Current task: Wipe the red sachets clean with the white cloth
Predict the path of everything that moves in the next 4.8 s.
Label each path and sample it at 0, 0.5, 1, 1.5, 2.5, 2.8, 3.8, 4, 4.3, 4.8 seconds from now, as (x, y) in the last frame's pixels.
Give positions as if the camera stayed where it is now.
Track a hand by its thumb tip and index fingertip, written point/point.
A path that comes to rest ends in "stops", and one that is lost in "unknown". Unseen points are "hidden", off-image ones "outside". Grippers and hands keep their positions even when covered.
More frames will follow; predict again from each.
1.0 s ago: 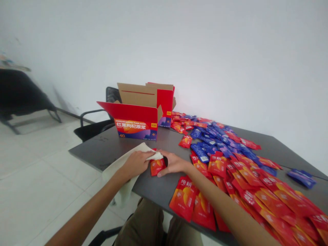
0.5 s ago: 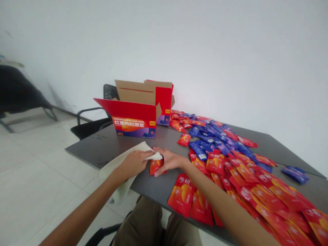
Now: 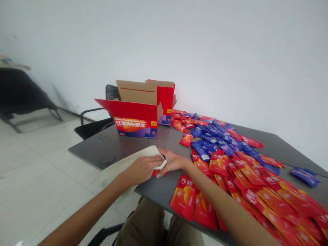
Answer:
red sachet: (158, 172) (158, 170) (158, 164) (157, 172) (157, 165) (156, 170) (157, 166) (157, 165) (156, 169) (156, 164)
left hand: (152, 168)/(164, 164) (154, 166)/(164, 163) (151, 162)/(161, 159) (155, 168)/(165, 165) (152, 162)/(162, 158) (153, 166)/(164, 162) (154, 170)/(164, 164) (152, 163)/(162, 159) (151, 165)/(163, 161) (151, 161)/(161, 157)

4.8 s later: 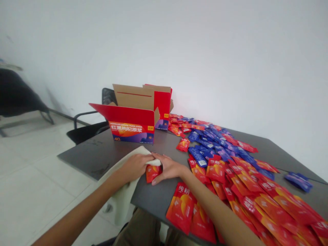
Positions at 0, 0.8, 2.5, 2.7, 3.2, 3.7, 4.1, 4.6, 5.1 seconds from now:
white cloth: (117, 173) (115, 174) (111, 187) (111, 186) (112, 186) (111, 185) (111, 185) (121, 181) (124, 179)
red sachet: (153, 172) (153, 173) (148, 161) (146, 158) (158, 153) (162, 170) (160, 172) (160, 177) (161, 177)
left hand: (147, 169)/(158, 164) (146, 170)/(160, 164) (124, 165)/(131, 158) (124, 164)/(131, 158) (124, 165)/(130, 158) (124, 164)/(130, 158) (129, 165)/(136, 158) (154, 174)/(165, 168) (157, 173)/(166, 167)
right hand: (154, 186)/(151, 153) (154, 187)/(151, 153) (147, 173)/(149, 166) (147, 173)/(147, 160) (160, 157)/(160, 147) (167, 163)/(165, 149) (163, 173)/(159, 155) (161, 185)/(156, 160) (161, 187)/(154, 160)

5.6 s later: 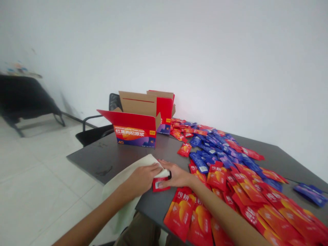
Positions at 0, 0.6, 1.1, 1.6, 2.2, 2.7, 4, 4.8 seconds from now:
red sachet: (160, 182) (161, 184) (160, 178) (159, 182) (159, 182) (160, 179) (159, 185) (158, 188)

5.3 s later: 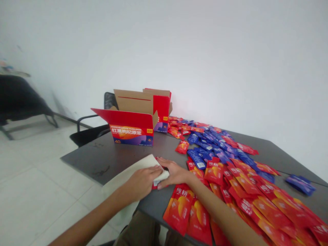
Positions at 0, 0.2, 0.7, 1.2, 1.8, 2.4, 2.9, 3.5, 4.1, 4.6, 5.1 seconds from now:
red sachet: (157, 182) (158, 179) (162, 169) (157, 176) (163, 170) (157, 177) (156, 182) (158, 178) (162, 169) (157, 182) (157, 176)
left hand: (152, 179)/(163, 171) (152, 176)/(161, 168) (153, 184)/(165, 174) (149, 174)/(159, 166) (152, 182)/(163, 173) (148, 174)/(158, 166) (149, 180)/(160, 170) (149, 175)/(160, 168) (152, 182)/(163, 172) (151, 180)/(163, 171) (150, 173)/(159, 166)

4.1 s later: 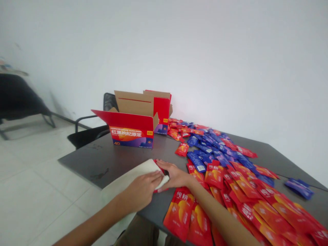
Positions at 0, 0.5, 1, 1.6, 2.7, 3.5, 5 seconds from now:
white cloth: (126, 184) (125, 182) (121, 178) (125, 184) (125, 183) (126, 184) (125, 185)
red sachet: (162, 171) (157, 184) (157, 178) (162, 169) (157, 186) (162, 170) (163, 170)
left hand: (151, 183)/(163, 173) (151, 182)/(163, 173) (150, 175)/(159, 167) (152, 183)/(163, 173) (152, 182)/(162, 172) (151, 184)/(163, 174) (151, 184)/(164, 175)

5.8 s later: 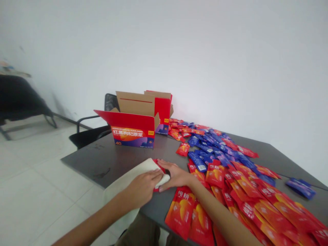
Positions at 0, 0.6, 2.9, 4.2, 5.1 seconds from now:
white cloth: (127, 183) (126, 183) (110, 174) (109, 174) (116, 164)
red sachet: (161, 171) (158, 185) (239, 173) (245, 172) hidden
left hand: (151, 183)/(164, 173) (153, 183)/(164, 174) (128, 162)/(132, 157) (128, 164)/(133, 157) (125, 172)/(133, 161)
right hand: (161, 195)/(156, 162) (161, 194)/(156, 162) (233, 164)/(229, 166) (246, 157)/(241, 152) (183, 132)/(181, 129)

